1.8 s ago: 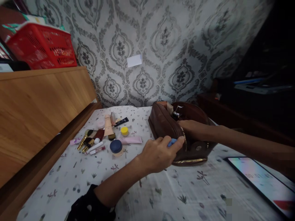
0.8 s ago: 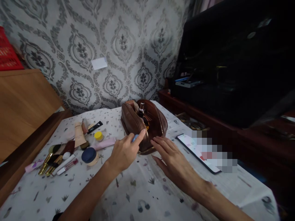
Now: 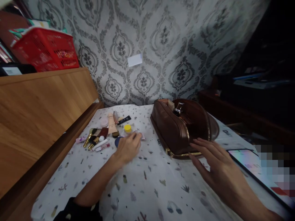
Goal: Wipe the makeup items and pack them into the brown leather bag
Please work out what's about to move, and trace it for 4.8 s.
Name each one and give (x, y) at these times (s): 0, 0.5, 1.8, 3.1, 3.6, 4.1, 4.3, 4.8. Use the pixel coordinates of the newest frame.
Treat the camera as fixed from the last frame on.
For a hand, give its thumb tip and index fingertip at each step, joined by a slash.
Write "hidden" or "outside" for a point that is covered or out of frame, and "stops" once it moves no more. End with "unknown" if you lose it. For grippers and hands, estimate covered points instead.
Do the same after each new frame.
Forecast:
blue cleaning cloth: (129, 135) (114, 134) (116, 129) (105, 130) (101, 131) (101, 130) (104, 138) (136, 167)
round pink cosmetic jar: (104, 122) (104, 122) (104, 122) hidden hidden (105, 119) (111, 126) (144, 157)
beige makeup tube: (112, 123) (113, 118) (123, 123) stops
left hand: (138, 139)/(140, 135) (116, 126)/(111, 124) (117, 126)/(116, 122) (103, 119)/(103, 116) (109, 123)/(107, 120) (107, 120)/(102, 114) (113, 125)/(108, 117) (142, 153)/(139, 142)
right hand: (191, 154)/(187, 145) (169, 156)/(164, 153) (135, 167)/(133, 168) (137, 161)/(133, 166) (136, 165)/(135, 168) (137, 166)/(133, 166) (136, 164)/(132, 153) (137, 165)/(137, 142)

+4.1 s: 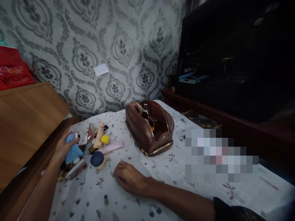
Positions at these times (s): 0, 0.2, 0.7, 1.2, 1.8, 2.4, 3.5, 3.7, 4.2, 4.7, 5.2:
blue cleaning cloth: (73, 150) (74, 161) (113, 181) (113, 178) (118, 170) (110, 165) (106, 161) (108, 159) (104, 160) stops
round pink cosmetic jar: (77, 136) (81, 144) (120, 167) (120, 168) (126, 163) (118, 173) (116, 163) (118, 162) (114, 164) (117, 162) (115, 158)
left hand: (78, 137)/(72, 132) (81, 143)/(78, 134) (117, 164)/(113, 153) (107, 152)/(111, 149) (119, 174)/(122, 156) (109, 160)/(112, 167) (102, 155)/(111, 155) (110, 164)/(114, 151) (102, 154)/(110, 158) (105, 154)/(111, 153) (106, 154)/(110, 155)
right hand: (116, 179)/(112, 181) (114, 178)/(109, 167) (113, 179)/(112, 153) (113, 187)/(109, 160) (115, 171)/(114, 167) (115, 169)/(114, 172) (115, 163)/(114, 158) (117, 159)/(115, 161) (114, 171)/(115, 160) (119, 155)/(117, 154) (116, 163)/(115, 149)

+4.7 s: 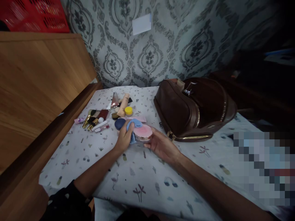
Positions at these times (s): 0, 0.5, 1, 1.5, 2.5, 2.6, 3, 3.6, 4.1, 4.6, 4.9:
blue cleaning cloth: (133, 129) (133, 129) (133, 135) (136, 135) (136, 135) (137, 134) (138, 136) (136, 141) (137, 134) stops
round pink cosmetic jar: (143, 133) (143, 129) (143, 137) (146, 139) (151, 130) (150, 130) (147, 133) (144, 131) (148, 133) (146, 132) (144, 132)
left hand: (134, 122)/(138, 124) (135, 123)/(136, 125) (135, 122)/(135, 130) (141, 129)/(143, 132) (138, 128)/(140, 128) (140, 129)/(141, 121) (149, 143)/(145, 121) (140, 127)/(144, 125) (149, 141)/(144, 122) (149, 142)/(142, 122) (146, 142)/(143, 120)
right hand: (149, 128)/(145, 126) (146, 133)/(144, 121) (140, 148)/(142, 123) (138, 146)/(139, 129) (159, 122)/(150, 133) (158, 123)/(150, 132) (154, 127)/(144, 134) (143, 143)/(145, 121) (151, 128)/(145, 132) (147, 132)/(141, 128) (145, 133)/(140, 127)

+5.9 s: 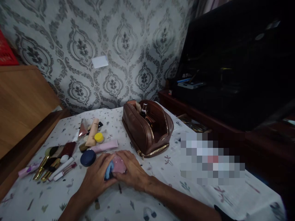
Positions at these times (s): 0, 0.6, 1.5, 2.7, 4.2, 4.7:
blue cleaning cloth: (109, 171) (105, 168) hidden (49, 153) (125, 178) (113, 166)
round pink cosmetic jar: (119, 165) (114, 165) (112, 161) (114, 161) (104, 175) (104, 175)
dark red bottle with white cap: (68, 150) (68, 150) (68, 150) (60, 153) (125, 153) (126, 163)
left hand: (116, 174)/(115, 155) (110, 164)/(111, 158) (66, 156)/(61, 158) (50, 152)/(51, 149) (122, 181)/(131, 177) (116, 168)/(118, 160)
right hand: (113, 177)/(113, 154) (117, 171)/(112, 151) (118, 162)/(113, 150) (119, 162)/(115, 151) (128, 140)/(119, 149) (122, 146)/(117, 152)

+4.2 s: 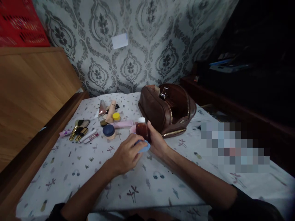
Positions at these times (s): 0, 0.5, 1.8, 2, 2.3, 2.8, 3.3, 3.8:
blue cleaning cloth: (144, 146) (133, 136) (126, 138) (125, 136) (119, 129) (118, 127) (121, 128) (124, 136)
dark red bottle with white cap: (142, 130) (143, 137) (136, 128) (135, 127) (133, 124) (131, 129) (134, 130) (129, 127)
left hand: (141, 148)/(149, 146) (136, 138)/(138, 132) (127, 128)/(129, 131) (125, 125)/(126, 128) (116, 124)/(121, 122) (120, 129)/(122, 119) (123, 130)/(124, 120) (121, 126)/(124, 126)
right hand: (146, 119)/(138, 126) (141, 122)/(136, 127) (142, 124)/(141, 121) (142, 124)/(140, 119) (141, 124)/(139, 120) (138, 126)/(140, 131) (141, 123)/(140, 132) (140, 127)/(140, 127)

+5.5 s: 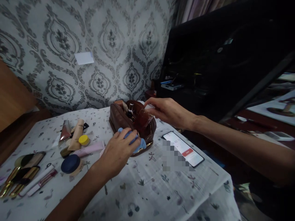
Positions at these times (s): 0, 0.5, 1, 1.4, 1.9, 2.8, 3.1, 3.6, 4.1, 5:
blue cleaning cloth: (137, 142) (130, 144) (130, 144) (130, 142) (129, 141) (110, 179) (96, 186) (93, 189) stops
round pink cosmetic jar: (106, 157) (106, 157) (106, 157) (106, 157) (106, 157) (106, 157) (106, 157) (110, 155) (106, 142) (140, 110)
dark red bottle with white cap: (144, 117) (148, 116) (145, 124) (141, 124) (145, 123) (144, 123) (144, 123) (145, 123) (144, 123) hidden
left hand: (127, 145)/(139, 140) (126, 149)/(135, 143) (126, 149)/(135, 143) (127, 147)/(135, 141) (129, 148)/(135, 142) (97, 177)/(108, 173) (94, 207)/(97, 176) (110, 165)/(110, 150) (113, 145)/(110, 135) (142, 105)/(140, 107)
right hand: (146, 109)/(144, 109) (147, 109)/(146, 109) (143, 123)/(142, 122) (139, 122)/(139, 122) (144, 122)/(143, 122) (145, 123)/(143, 124) (144, 123)/(143, 123) (144, 123)/(144, 123) (145, 123)/(142, 123) (145, 123)/(141, 121)

